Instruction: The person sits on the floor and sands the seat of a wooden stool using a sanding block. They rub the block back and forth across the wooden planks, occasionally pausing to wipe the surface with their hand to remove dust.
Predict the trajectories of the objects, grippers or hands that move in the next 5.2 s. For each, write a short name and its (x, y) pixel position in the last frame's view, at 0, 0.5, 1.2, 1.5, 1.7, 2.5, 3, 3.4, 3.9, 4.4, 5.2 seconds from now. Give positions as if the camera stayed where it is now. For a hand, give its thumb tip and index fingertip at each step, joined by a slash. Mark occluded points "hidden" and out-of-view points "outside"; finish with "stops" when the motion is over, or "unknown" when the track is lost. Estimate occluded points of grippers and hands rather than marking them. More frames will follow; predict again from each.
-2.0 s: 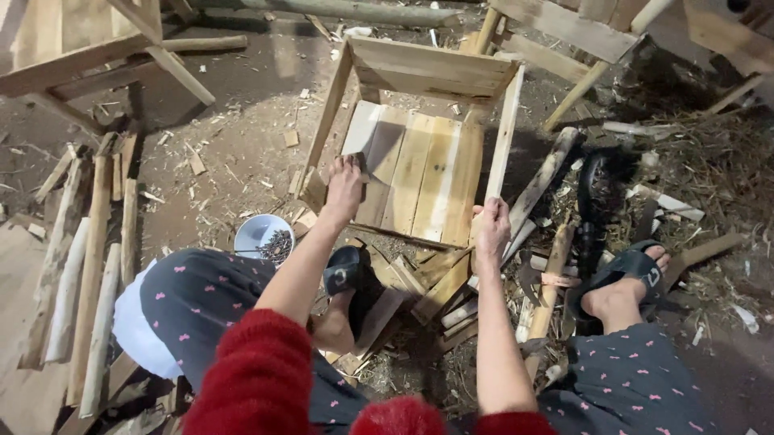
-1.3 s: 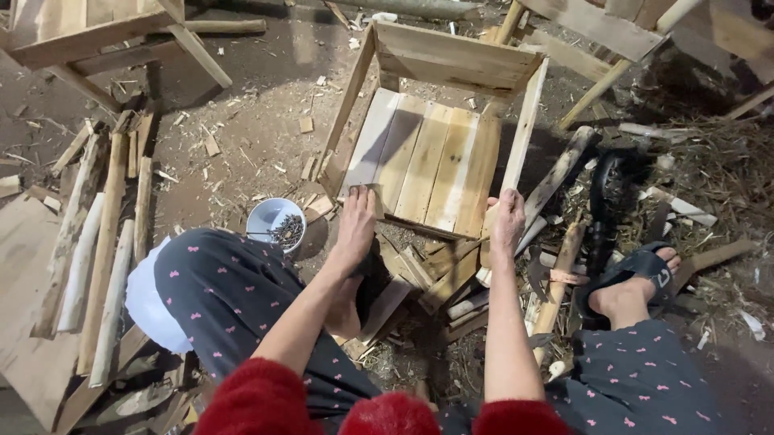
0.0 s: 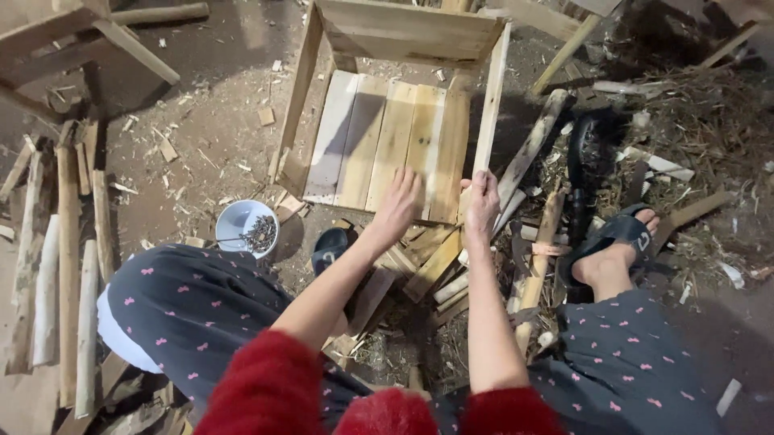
brown sandpaper block: (409, 180) (402, 105) (396, 113) (395, 118) (387, 153) (375, 115) (374, 102) (360, 158) (364, 102) (357, 113) hidden
left hand: (408, 195)/(421, 173) (407, 120)/(413, 105) (399, 139)/(406, 112) (395, 133)/(403, 117) (383, 172)/(398, 149) (376, 135)/(386, 113) (379, 113)/(384, 97) (363, 175)/(368, 150) (368, 121)/(372, 99) (358, 136)/(365, 111) (473, 63)/(470, 12)

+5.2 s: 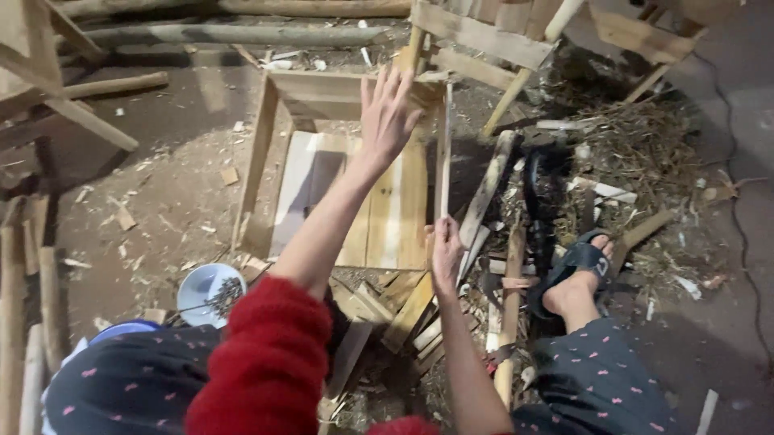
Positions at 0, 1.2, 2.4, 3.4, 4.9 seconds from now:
brown sandpaper block: hidden hidden (314, 188) (318, 139) (332, 146)
left hand: (415, 114)/(405, 70) (358, 249)/(342, 200) (326, 216)/(325, 186) (326, 145)/(328, 134) (338, 159)/(344, 141)

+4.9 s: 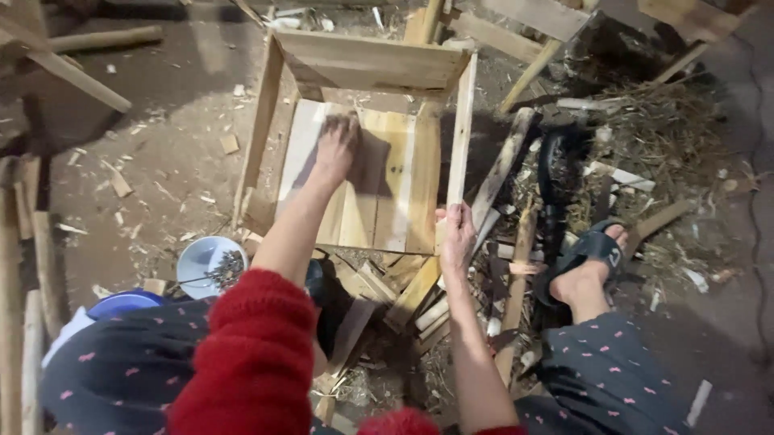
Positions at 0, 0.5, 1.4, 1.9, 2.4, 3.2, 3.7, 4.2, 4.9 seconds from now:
brown sandpaper block: (342, 123) (341, 139) (310, 173) (292, 163) (295, 120) (291, 196) (295, 228) (353, 238) (358, 245)
left hand: (347, 138)/(355, 119) (344, 155)/(353, 133) (327, 190)/(319, 163) (314, 169)/(302, 150) (323, 122)/(329, 137) (305, 206)/(299, 187) (305, 240)/(306, 219) (354, 253)/(360, 231) (363, 264)/(371, 237)

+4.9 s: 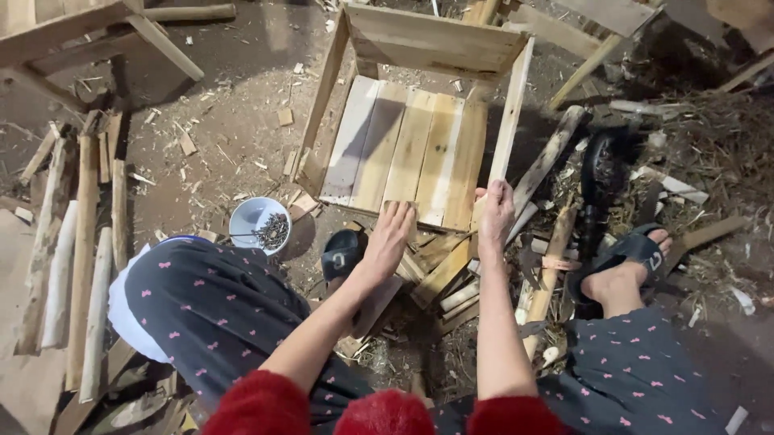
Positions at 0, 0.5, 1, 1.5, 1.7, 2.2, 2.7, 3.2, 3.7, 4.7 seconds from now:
brown sandpaper block: (399, 211) (407, 206) (409, 212) (435, 154) (426, 191) (437, 178) (449, 150) (469, 130) (482, 115) (473, 163)
left hand: (401, 230)/(412, 205) (409, 220)/(422, 198) (407, 229)/(424, 204) (435, 175)/(448, 154) (421, 209)/(437, 187) (433, 193)/(451, 177) (450, 171)/(465, 151) (472, 148)/(483, 128) (480, 139)/(496, 115) (472, 189)/(489, 167)
right hand: (497, 181)/(492, 178) (500, 177)/(495, 174) (499, 179)/(494, 176) (503, 179)/(497, 175) (504, 180)/(498, 176) (504, 182)/(499, 178) stops

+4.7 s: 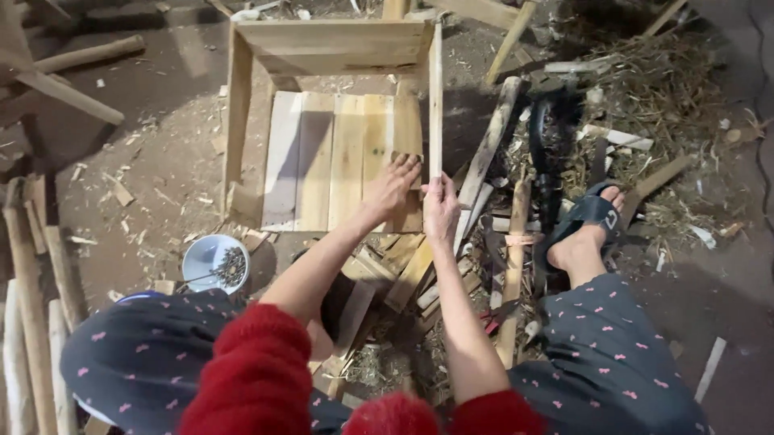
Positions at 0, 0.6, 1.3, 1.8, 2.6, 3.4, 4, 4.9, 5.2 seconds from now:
brown sandpaper block: (405, 163) (395, 219) (384, 214) (373, 223) (344, 208) (329, 210) (317, 210) (485, 187) (436, 204)
left hand: (409, 189)/(421, 164) (391, 244)/(412, 217) (382, 237)/(400, 211) (369, 251)/(387, 219) (350, 228)/(359, 198) (334, 231)/(343, 201) (321, 234)/(330, 204) (392, 187)/(378, 149) (377, 188)/(365, 161)
right hand: (436, 180)/(434, 174) (434, 179)/(432, 176) (436, 180)/(432, 177) (433, 181)/(431, 178) (432, 180)/(431, 176) (431, 182)/(428, 179) (436, 182)/(431, 178) (500, 189)/(509, 172) (434, 196)/(454, 180)

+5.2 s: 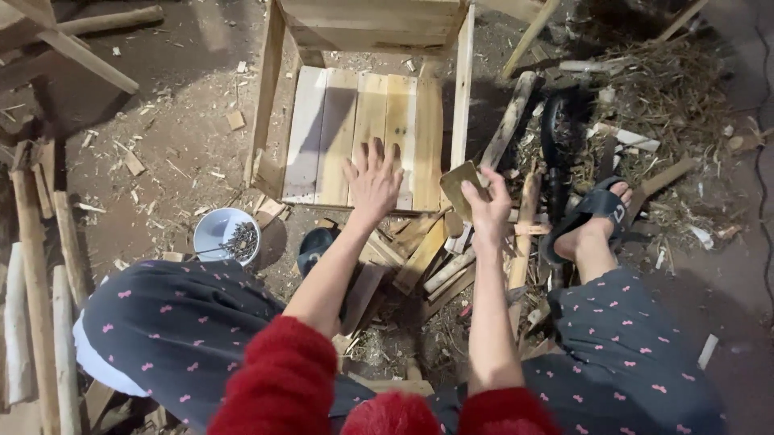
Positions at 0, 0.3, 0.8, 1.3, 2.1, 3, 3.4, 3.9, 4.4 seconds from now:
brown sandpaper block: (463, 188) (465, 154) (473, 123) (468, 92) (462, 167) (461, 168) (470, 170) (475, 151) (472, 130)
right hand: (462, 181)/(482, 166) (468, 145)/(482, 149) (477, 112)/(487, 118) (471, 90)/(486, 95) (464, 171)/(474, 161) (438, 168)/(469, 141) (446, 166)/(473, 141) (455, 152)/(475, 126) (453, 134)/(475, 104)

